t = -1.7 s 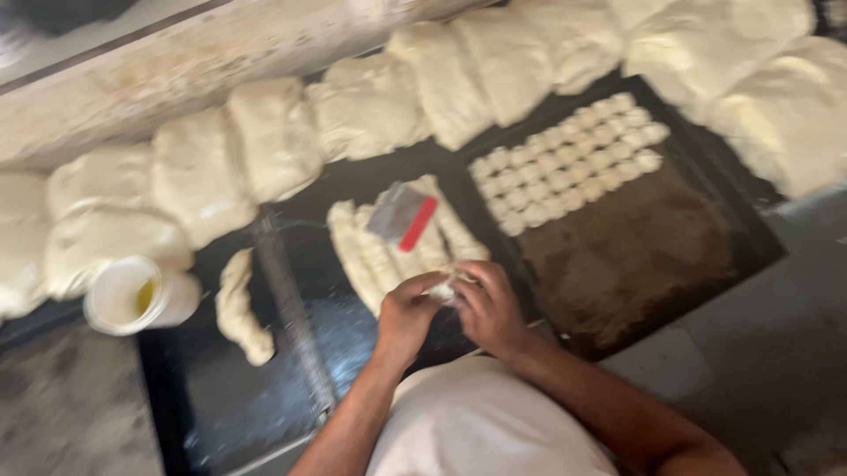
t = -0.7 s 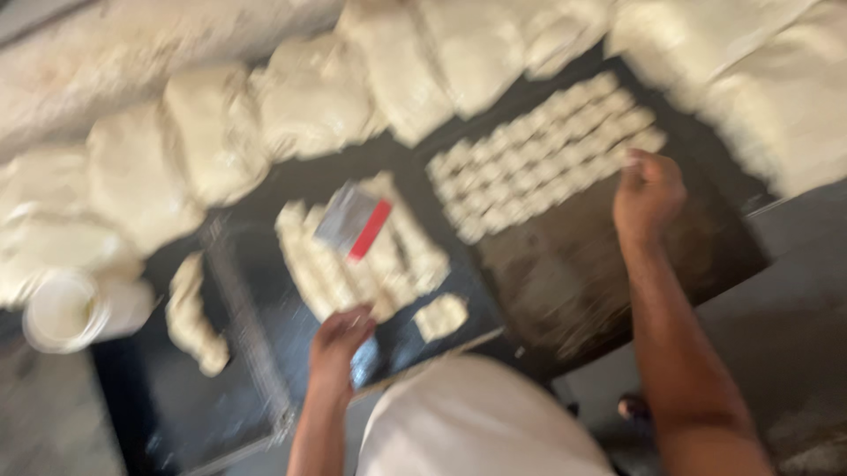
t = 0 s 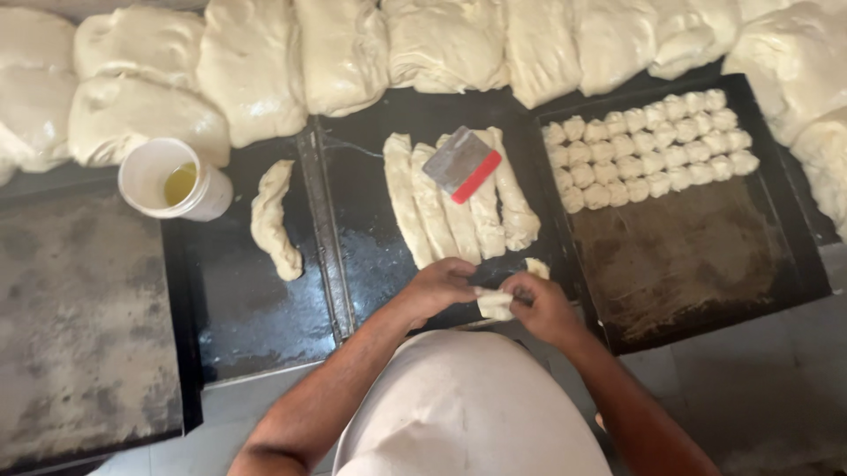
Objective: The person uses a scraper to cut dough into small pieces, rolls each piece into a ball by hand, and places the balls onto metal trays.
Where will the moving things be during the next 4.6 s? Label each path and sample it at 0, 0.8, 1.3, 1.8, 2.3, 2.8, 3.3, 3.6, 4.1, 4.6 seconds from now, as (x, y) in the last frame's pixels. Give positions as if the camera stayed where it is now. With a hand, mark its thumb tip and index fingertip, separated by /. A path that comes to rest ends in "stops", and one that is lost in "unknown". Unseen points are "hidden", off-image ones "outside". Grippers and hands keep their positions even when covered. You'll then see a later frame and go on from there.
small dough piece: (495, 305) (520, 285) (495, 270) (562, 374) (516, 276) (500, 270) (606, 256) (614, 242) (591, 246) (591, 246)
small dough piece: (537, 268) (537, 268) (537, 268) (537, 268) (537, 268) (537, 268) (537, 268) (537, 268) (543, 276) (480, 298)
left hand: (479, 290)/(475, 271) (516, 282)/(516, 265) (509, 281)/(500, 245) (472, 267)/(472, 275) (529, 294)/(527, 250) (497, 270)/(500, 255) (485, 271)/(486, 259) (487, 280)/(485, 266) (482, 275)/(481, 266) (484, 278)/(491, 281)
right hand: (510, 305)/(505, 293) (546, 298)/(548, 285) (507, 275)/(506, 260) (619, 375)/(578, 369) (530, 276)/(531, 271) (514, 292)/(512, 284) (620, 258)/(631, 239) (640, 233)/(638, 233) (547, 281)/(550, 268) (498, 319)/(498, 309)

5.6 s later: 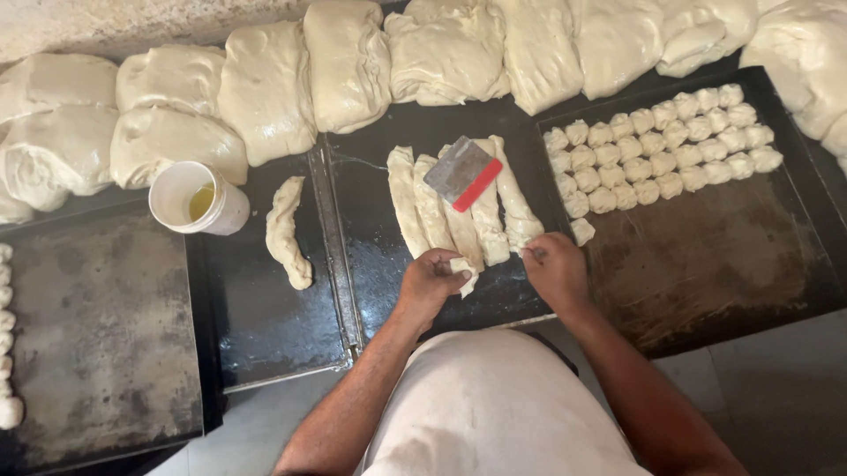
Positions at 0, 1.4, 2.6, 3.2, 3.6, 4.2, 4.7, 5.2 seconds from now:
small dough piece: (463, 272) (467, 269) (485, 268) (420, 262) (435, 269) (481, 270) (453, 279) (500, 279)
left hand: (468, 276)/(461, 260) (475, 272)/(464, 258) (494, 275)/(491, 250) (422, 273)/(421, 257) (441, 282)/(437, 262) (485, 287)/(475, 264) (449, 280)/(457, 264) (445, 285)/(455, 274)
right hand: (526, 253)/(530, 248) (539, 280)/(527, 269) (510, 264)/(492, 258) (540, 250)/(541, 235) (531, 250)/(528, 247) (487, 278)/(485, 250) (455, 306)/(453, 288) (495, 291)/(503, 264)

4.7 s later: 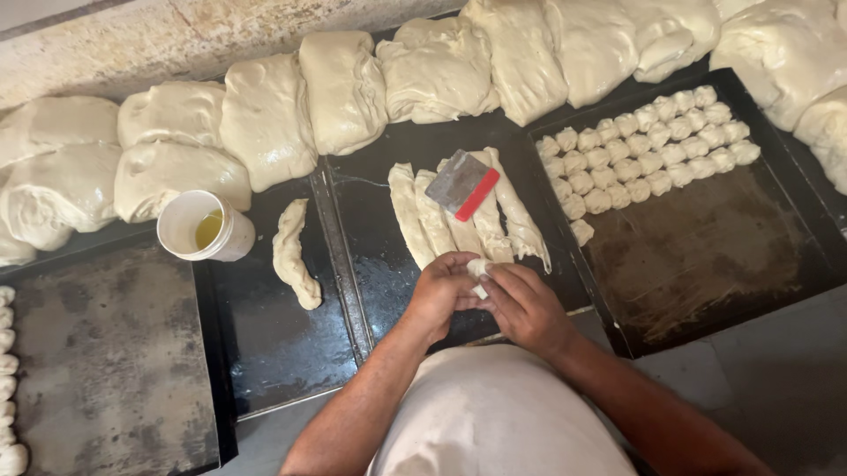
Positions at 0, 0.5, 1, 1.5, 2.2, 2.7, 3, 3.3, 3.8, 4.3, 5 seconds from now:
small dough piece: (479, 275) (533, 268) (605, 223) (639, 238) stops
long dough strip: (408, 217) (408, 217) (408, 217) (408, 217) (403, 231) (465, 242) (533, 277) (510, 300) (492, 313) (482, 322) (466, 322)
left hand: (474, 276)/(479, 261) (471, 282)/(479, 271) (449, 280)/(453, 270) (417, 288)/(421, 280) (370, 321)/(372, 313) (457, 288)/(457, 270) (471, 302)/(475, 298) (476, 319)/(464, 322) (437, 337)/(432, 340) (409, 346)/(401, 343) (363, 351)/(370, 337)
right hand: (486, 299)/(485, 280) (523, 282)/(530, 255) (622, 210)/(618, 216) (469, 287)/(476, 243) (375, 189)/(380, 169) (472, 241)/(465, 192) (659, 252)/(661, 226) (576, 302)/(567, 283) (545, 326)/(528, 302) (483, 357)/(469, 321) (402, 378)/(380, 346)

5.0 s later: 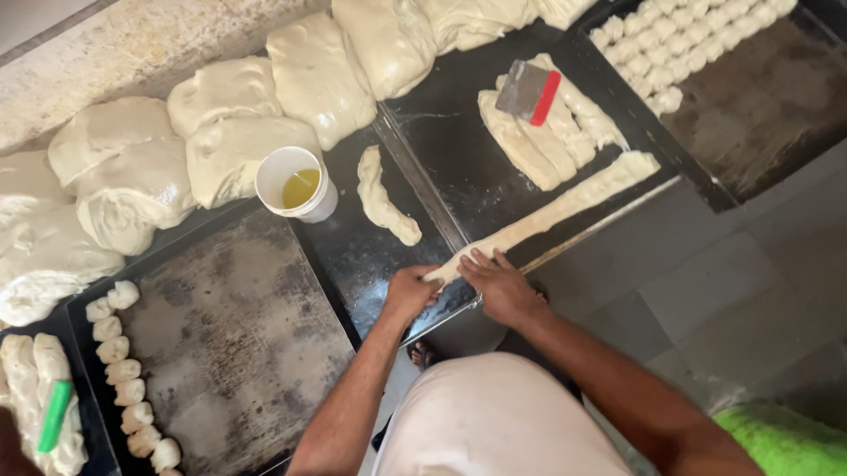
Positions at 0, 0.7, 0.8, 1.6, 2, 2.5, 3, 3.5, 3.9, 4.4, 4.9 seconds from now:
metal scraper with red handle: (528, 93) (528, 93) (528, 93) (487, 205) (496, 242) (568, 207) (635, 169) (699, 132) (640, 37) (600, 53) (600, 53)
long dough strip: (536, 222) (569, 208) (575, 224) (567, 204) (567, 204) (567, 204) hidden hidden hidden hidden hidden
small dough piece: hidden hidden hidden hidden (453, 279) (453, 279) hidden hidden hidden (520, 237) (557, 216)
left hand: (442, 280)/(442, 268) (409, 310)/(402, 300) (410, 319)/(402, 309) (413, 280)/(405, 274) (419, 282)/(409, 275) (432, 283)/(425, 279) (473, 252)/(464, 249) (468, 245)/(450, 246) (474, 267)/(446, 260) (524, 239)/(506, 251) (562, 216)/(537, 214)
right hand: (490, 290)/(462, 267) (476, 308)/(439, 303) (462, 292)/(440, 288) (492, 194)/(484, 168) (496, 237)/(488, 212) (555, 199)/(550, 176) (621, 160)/(613, 144) (682, 123)/(675, 115) (679, 24)/(678, 15) (617, 119)/(608, 102) (656, 103)/(644, 99)

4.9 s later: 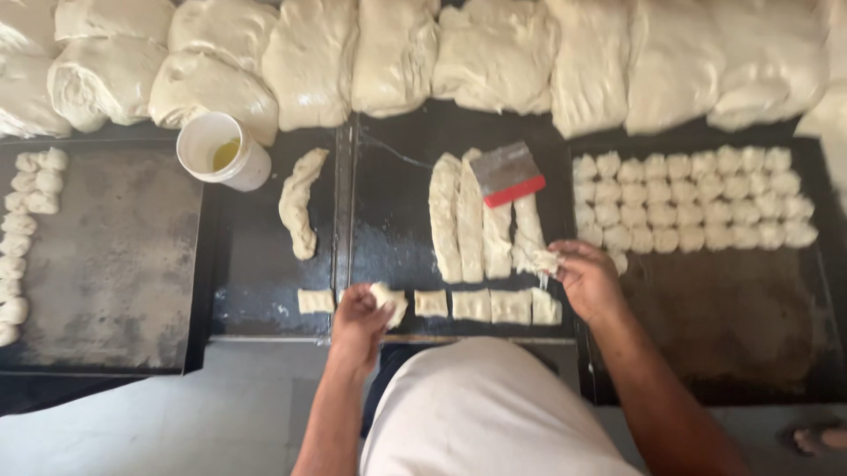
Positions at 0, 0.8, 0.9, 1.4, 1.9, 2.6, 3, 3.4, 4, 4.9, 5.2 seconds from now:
small dough piece: (388, 303) (457, 292) (455, 291) (442, 291) (444, 285) (437, 295) (474, 309) (475, 298) (461, 301) (697, 277) (655, 298)
small dough piece: (315, 301) (315, 301) (315, 301) (315, 301) (315, 301) (315, 301) (315, 301) (315, 301) (315, 301) (315, 301) (351, 281)
left hand: (389, 306)/(373, 290) (450, 301)/(464, 277) (448, 297)/(458, 266) (435, 294)/(442, 275) (445, 289)/(445, 269) (450, 295)/(458, 271) (473, 303)/(478, 279) (484, 296)/(486, 282) (463, 293)/(483, 278) (354, 263)/(355, 257) (349, 273)/(341, 260)
right hand: (561, 259)/(552, 249) (471, 296)/(478, 269) (473, 296)/(481, 266) (569, 265)/(571, 257) (562, 285)/(560, 282) (467, 293)/(479, 267) (478, 324)/(482, 300) (485, 293)/(489, 270) (474, 317)/(469, 304) (715, 268)/(718, 266) (762, 295)/(745, 296)

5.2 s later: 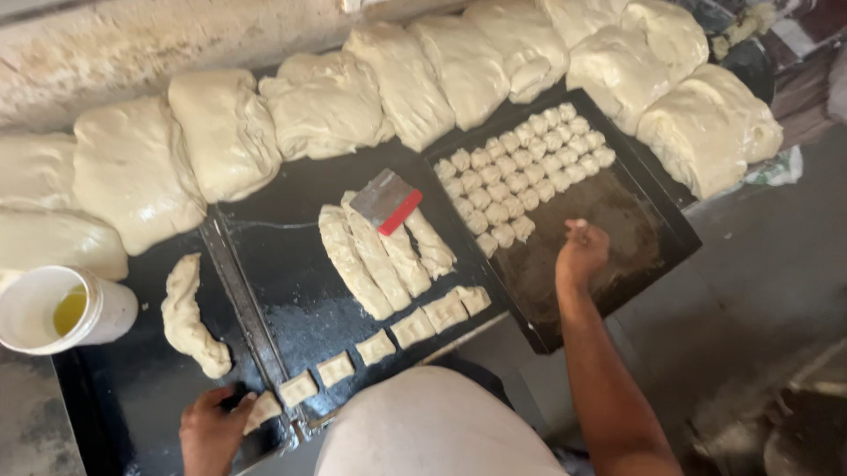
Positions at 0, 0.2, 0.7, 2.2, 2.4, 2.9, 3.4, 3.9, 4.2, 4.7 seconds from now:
small dough piece: (261, 410) (289, 398) (364, 367) (376, 356) (373, 348) (379, 340) (565, 215) (532, 233) stops
small dough piece: (298, 389) (298, 389) (298, 389) (298, 389) (298, 389) (298, 389) (298, 389) (292, 415) (294, 416) (296, 397)
left hand: (253, 402)/(237, 395) (283, 394)/(264, 387) (367, 375)/(364, 354) (378, 368)/(361, 340) (372, 351)/(375, 333) (352, 351)/(358, 334) (271, 383)/(276, 376) (268, 412)/(241, 406) (302, 423)/(286, 419) (320, 378)/(318, 355)
right hand: (577, 221)/(569, 228) (524, 291)/(523, 295) (416, 326)/(407, 325) (376, 347)/(375, 342) (377, 366)/(378, 350) (375, 352)/(370, 325) (574, 215)/(584, 208) (572, 232)/(567, 242) (466, 294)/(468, 292) (425, 304)/(425, 294)

